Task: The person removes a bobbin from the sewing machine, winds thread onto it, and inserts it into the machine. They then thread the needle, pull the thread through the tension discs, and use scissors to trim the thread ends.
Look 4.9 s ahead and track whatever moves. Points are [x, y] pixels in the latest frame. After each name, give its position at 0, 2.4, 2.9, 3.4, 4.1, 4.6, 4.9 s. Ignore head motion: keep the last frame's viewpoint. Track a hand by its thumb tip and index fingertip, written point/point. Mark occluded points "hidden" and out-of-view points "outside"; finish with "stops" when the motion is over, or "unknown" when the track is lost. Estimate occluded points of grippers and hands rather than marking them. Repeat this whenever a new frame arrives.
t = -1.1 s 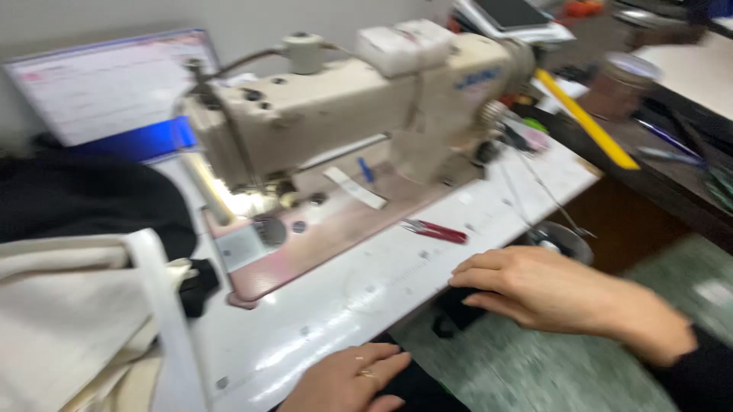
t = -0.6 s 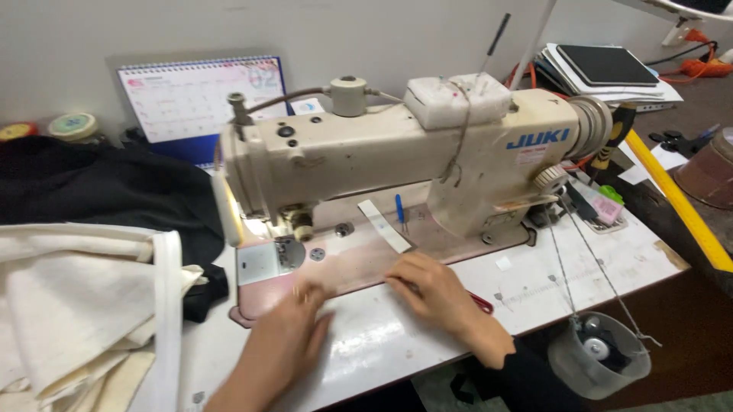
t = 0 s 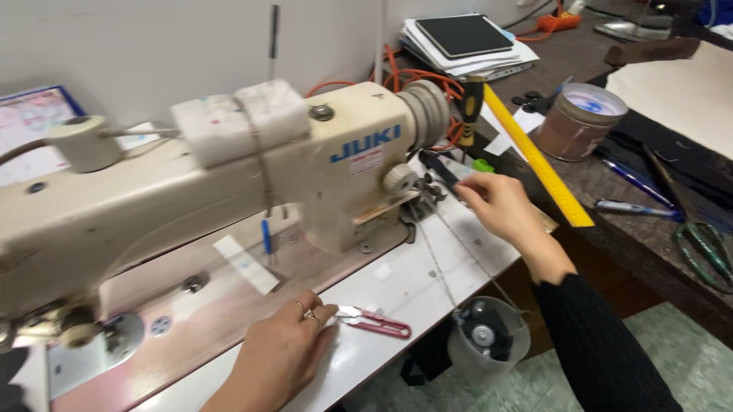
right hand: [458, 189]/[458, 196] [408, 149]/[415, 158] [446, 148]/[465, 174] [375, 278]/[349, 264] [407, 167]/[423, 184] [407, 167]/[422, 184] [405, 164]/[418, 180]

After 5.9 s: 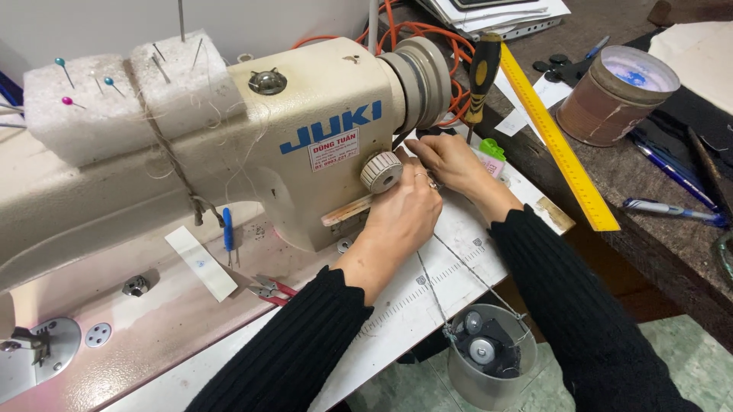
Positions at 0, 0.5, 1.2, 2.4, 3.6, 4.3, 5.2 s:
small metal bobbin: hidden hidden [531, 302] [576, 327] outside outside outside
left hand: [427, 195]/[418, 174] [443, 197]/[431, 172] [528, 311]/[524, 306] [497, 389]/[490, 372] outside outside outside
right hand: [405, 141]/[421, 164] [471, 121]/[465, 176] [541, 258]/[512, 304] [612, 298]/[557, 337] [288, 381]/[258, 359] outside/[73, 407] outside

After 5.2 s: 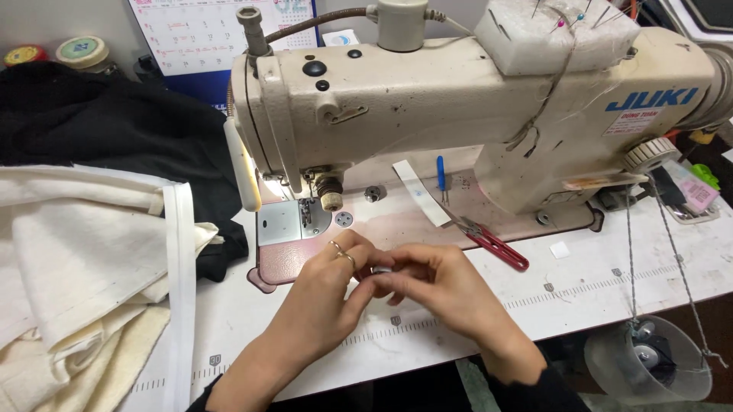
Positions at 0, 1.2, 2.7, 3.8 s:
small metal bobbin: [379, 271] [360, 271] [343, 262] [355, 266]
left hand: [376, 278]/[387, 269] [348, 267]/[367, 255] [338, 260]/[349, 247] [352, 269]/[357, 251]
right hand: [378, 282]/[371, 271] [362, 287]/[379, 280] [363, 280]/[369, 286] [378, 251]/[385, 256]

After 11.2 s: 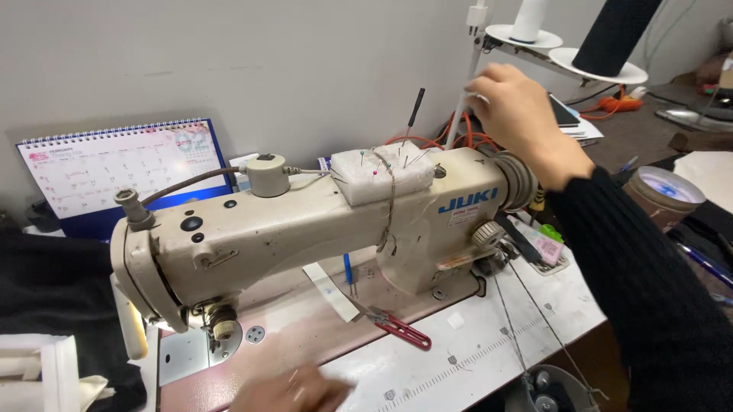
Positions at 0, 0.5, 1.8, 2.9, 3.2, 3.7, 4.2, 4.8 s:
white sewing thread: hidden hidden [359, 243] [253, 330] [230, 301] [248, 354] [239, 257] [234, 253]
left hand: [339, 397]/[350, 388] [349, 361]/[354, 356] [306, 377]/[317, 388] [248, 386]/[274, 411] [243, 376]/[239, 352] [258, 356]/[276, 361] [251, 296]/[264, 283] [244, 277]/[246, 257]
right hand: [470, 97]/[469, 90] [459, 130]/[463, 131] [394, 176]/[398, 169] [251, 310]/[251, 305] [258, 290]/[263, 287] [231, 407]/[204, 354] [214, 229]/[225, 228] [219, 238]/[229, 239]

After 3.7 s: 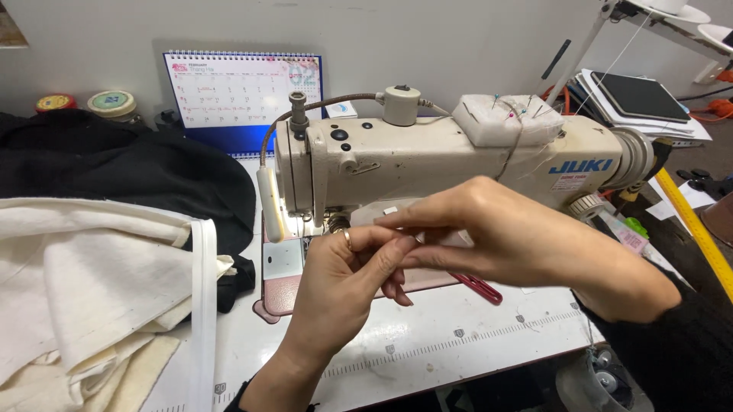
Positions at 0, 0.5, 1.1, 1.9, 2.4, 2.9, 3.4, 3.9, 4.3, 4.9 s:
white sewing thread: [407, 237] [390, 163] [378, 163] [361, 177] [350, 173] [350, 174] [357, 209] [375, 218] [468, 85] [452, 99]
left hand: [409, 243]/[417, 253] [386, 202]/[394, 196] [384, 185]/[377, 173] [359, 196]/[368, 193] [346, 188]/[353, 181] [350, 179]/[356, 182] [354, 250]/[362, 267] [399, 326]/[426, 304] [348, 179]/[368, 177] [358, 182]/[361, 185]
right hand: [405, 267]/[374, 228] [386, 130]/[395, 131] [375, 145]/[382, 148] [356, 162]/[361, 163] [355, 156]/[361, 159] [357, 169]/[359, 170] [368, 173]/[346, 151] outside [372, 292]/[365, 296] [334, 292]/[326, 296]

